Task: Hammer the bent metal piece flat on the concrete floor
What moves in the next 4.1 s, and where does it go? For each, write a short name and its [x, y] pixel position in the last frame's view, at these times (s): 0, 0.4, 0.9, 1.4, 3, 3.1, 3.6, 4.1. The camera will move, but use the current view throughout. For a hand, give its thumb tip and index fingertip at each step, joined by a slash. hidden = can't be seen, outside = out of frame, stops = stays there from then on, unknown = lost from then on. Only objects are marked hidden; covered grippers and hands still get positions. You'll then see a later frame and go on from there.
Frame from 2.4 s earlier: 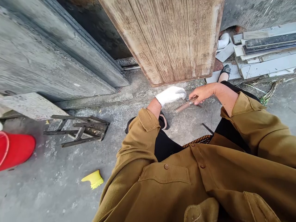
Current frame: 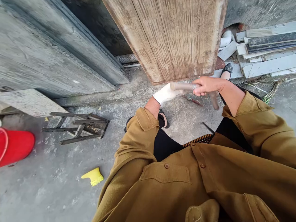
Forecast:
wooden stick with metal band: [195, 88] [198, 79] [194, 101] [202, 72] hidden [195, 100] [195, 82] [192, 110]
left hand: [184, 91]/[184, 94] [186, 95]/[186, 99] [184, 95]/[185, 97] [188, 94]/[187, 98] [178, 87]/[180, 90] [177, 86]/[179, 88] [185, 96]/[184, 100] [181, 104]/[182, 105]
right hand: [190, 93]/[194, 93] [193, 83]/[196, 81] [194, 109]/[196, 106] [194, 72]/[195, 77] unknown

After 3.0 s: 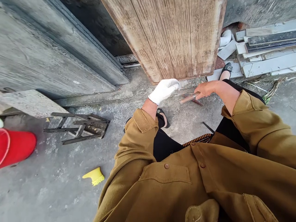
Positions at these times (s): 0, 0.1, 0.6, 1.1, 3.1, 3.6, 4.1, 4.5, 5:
wooden stick with metal band: hidden [195, 100] [195, 82] [192, 109] [193, 106] [195, 85] [193, 109] [200, 75] [193, 105]
bent reddish metal rod: [194, 101] [188, 97] [188, 98] [188, 99] [189, 97] [189, 97] [190, 98] [191, 98] [187, 98]
left hand: [178, 87]/[179, 89] [177, 86]/[179, 88] [185, 96]/[184, 100] [181, 104]/[182, 104] [180, 105]/[180, 107] unknown

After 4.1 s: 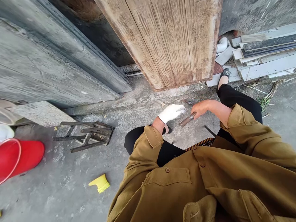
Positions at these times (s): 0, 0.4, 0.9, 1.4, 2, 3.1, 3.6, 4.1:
wooden stick with metal band: [194, 114] [199, 82] [195, 110] [197, 87] [192, 110] [193, 112] [197, 87] [195, 114]
bent reddish metal rod: [191, 103] [192, 104] [188, 104] [192, 105] [185, 106] [189, 105] stops
left hand: [183, 111]/[184, 112] [184, 106]/[184, 109] [181, 108]/[182, 110] [184, 105]/[184, 109] [179, 104]/[179, 106] [185, 110]/[187, 111] [186, 108]/[186, 112] [181, 105]/[182, 106]
right hand: [195, 119]/[196, 118] [191, 86]/[194, 88] [195, 114]/[197, 112] [190, 92]/[193, 92] [193, 117]/[194, 114] [195, 117]/[196, 115] [193, 90]/[197, 89] [197, 117]/[198, 116]

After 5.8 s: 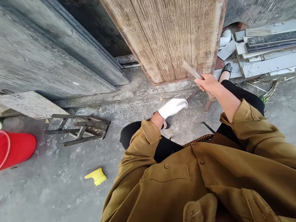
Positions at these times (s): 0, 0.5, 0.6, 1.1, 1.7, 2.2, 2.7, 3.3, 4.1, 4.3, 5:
wooden stick with metal band: [200, 78] [193, 107] [192, 109] [195, 86] [193, 108] [198, 79] [193, 108] [199, 79] [193, 89] [195, 82] [193, 90]
bent reddish metal rod: [190, 97] [184, 101] [184, 102] [189, 98] [187, 99] [188, 99] [185, 103] [186, 104] [182, 107] [182, 110] [180, 110]
left hand: [186, 103]/[185, 107] [177, 97]/[178, 99] [177, 97]/[177, 99] [186, 103]/[185, 107] [182, 102]/[183, 104] [186, 102]/[186, 106] [183, 101]/[183, 103] [185, 102]/[185, 105] [183, 98]/[182, 102] [186, 103]/[186, 107] [184, 101]/[185, 105]
right hand: [193, 81]/[197, 82] [193, 113]/[194, 112] [193, 114]/[194, 112] [192, 90]/[196, 88] [194, 114]/[194, 113] [192, 82]/[195, 84] [196, 115]/[196, 114] [193, 84]/[195, 85] [188, 95]/[191, 95] [189, 84]/[191, 87] [189, 98]/[192, 97]

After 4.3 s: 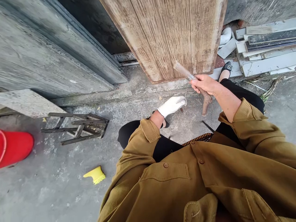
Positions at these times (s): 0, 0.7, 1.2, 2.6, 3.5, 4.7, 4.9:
wooden stick with metal band: [195, 80] [192, 89] [197, 85] [189, 103] [190, 83] [194, 106] [194, 114]
bent reddish metal rod: [181, 109] [179, 109] [181, 114] [189, 117] [195, 109] [190, 111] [173, 128]
left hand: [185, 101]/[185, 106] [184, 100]/[185, 104] [185, 105]/[185, 108] [186, 112]/[185, 108] [187, 108]/[189, 109] [187, 112]/[186, 115] [186, 110]/[184, 112]
right hand: [189, 83]/[190, 85] [188, 97]/[191, 95] [194, 88]/[197, 88] [187, 111]/[184, 108] [182, 88]/[186, 89] [195, 108]/[197, 106] [197, 116]/[198, 117]

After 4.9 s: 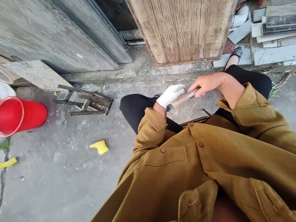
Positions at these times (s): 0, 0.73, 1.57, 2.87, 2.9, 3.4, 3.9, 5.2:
wooden stick with metal band: [192, 94] [195, 94] [196, 94] [194, 74] [195, 77] [191, 85] [189, 71] [193, 64]
bent reddish metal rod: [170, 107] [182, 108] [184, 96] [188, 97] [188, 98] [189, 100] [192, 96] [201, 102]
left hand: [185, 90]/[184, 93] [185, 93]/[184, 96] [185, 87]/[183, 90] [186, 91]/[186, 93] [186, 91]/[186, 94] [188, 94]/[188, 92] [194, 100]/[195, 92] [192, 104]/[196, 106]
right hand: [195, 97]/[196, 97] [197, 95]/[197, 95] [195, 88]/[200, 88] [192, 80]/[193, 79] [193, 82]/[195, 81] [191, 91]/[189, 90] [185, 77]/[184, 76] [189, 61]/[188, 63]

